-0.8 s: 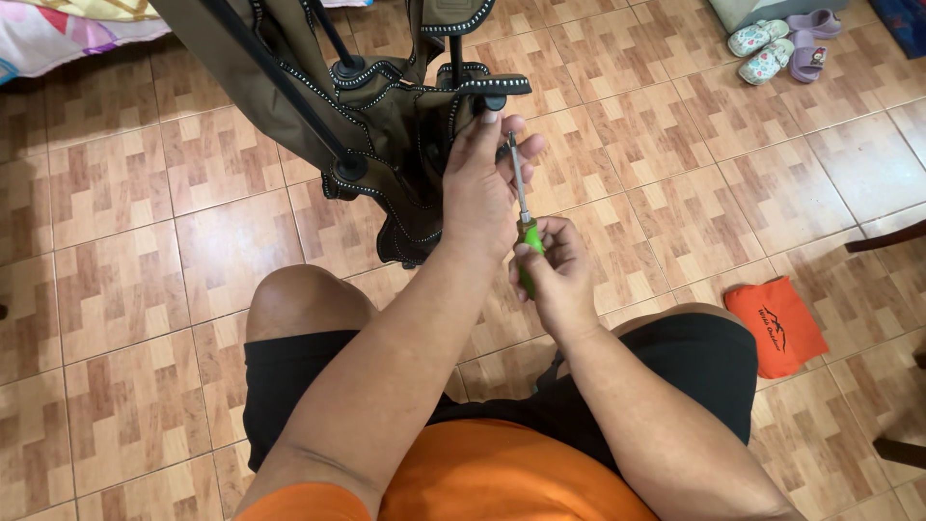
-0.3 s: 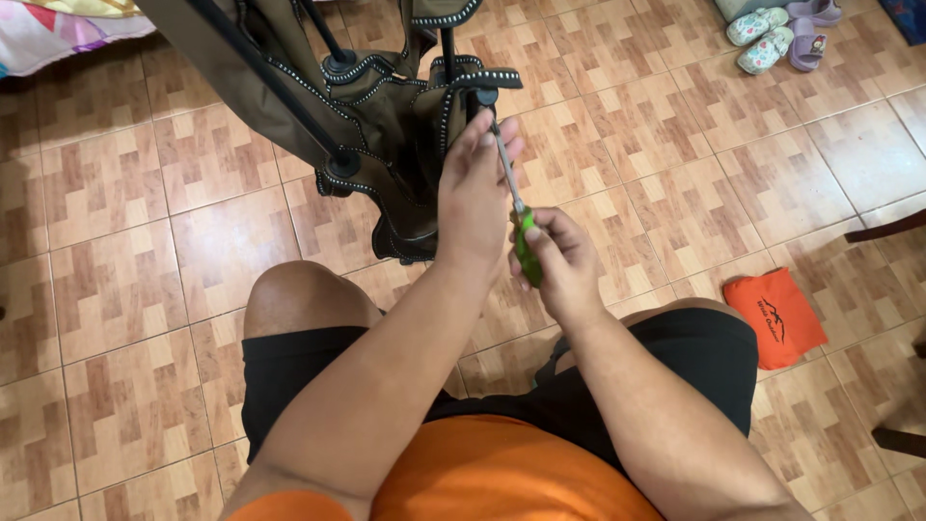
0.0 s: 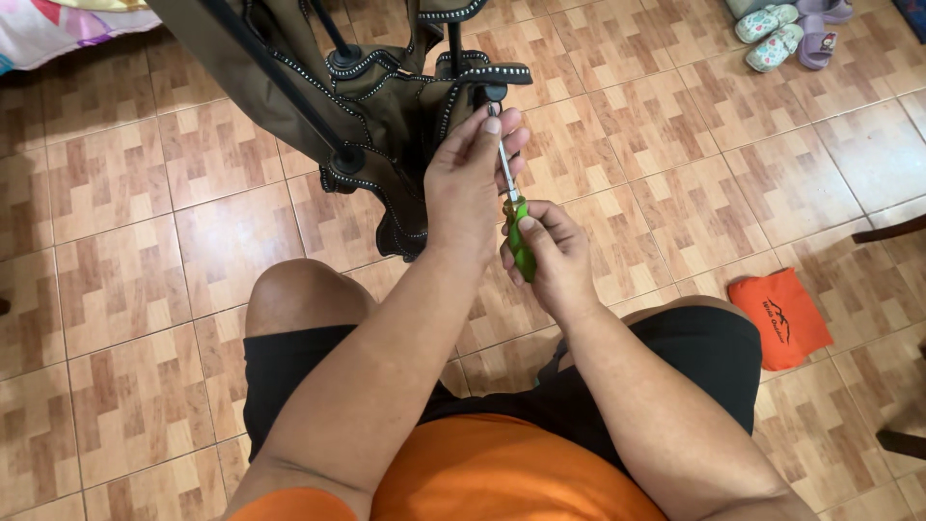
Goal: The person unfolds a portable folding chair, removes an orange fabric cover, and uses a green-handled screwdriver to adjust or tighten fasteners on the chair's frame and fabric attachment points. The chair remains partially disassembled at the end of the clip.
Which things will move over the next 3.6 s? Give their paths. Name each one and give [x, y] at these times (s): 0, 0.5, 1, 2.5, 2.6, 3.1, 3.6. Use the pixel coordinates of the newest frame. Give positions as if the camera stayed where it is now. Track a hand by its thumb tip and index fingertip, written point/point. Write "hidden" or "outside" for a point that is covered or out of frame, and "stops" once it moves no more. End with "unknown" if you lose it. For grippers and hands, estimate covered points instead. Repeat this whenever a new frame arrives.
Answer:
green-handled screwdriver: [514, 198] [514, 195] [507, 193] [558, 216] [570, 217] [662, 213] [777, 384]
left hand: [491, 124]/[497, 105] [495, 120]/[493, 102] [492, 113]/[488, 103] [487, 113]/[495, 133] [489, 113]/[495, 139] [557, 168]/[562, 202] [731, 362]/[713, 374]
right hand: [526, 217]/[512, 214] [534, 218]/[507, 217] [506, 232]/[516, 206] [527, 245]/[531, 239] [537, 240]/[537, 236] [603, 226]/[602, 206] [729, 381]/[732, 378]

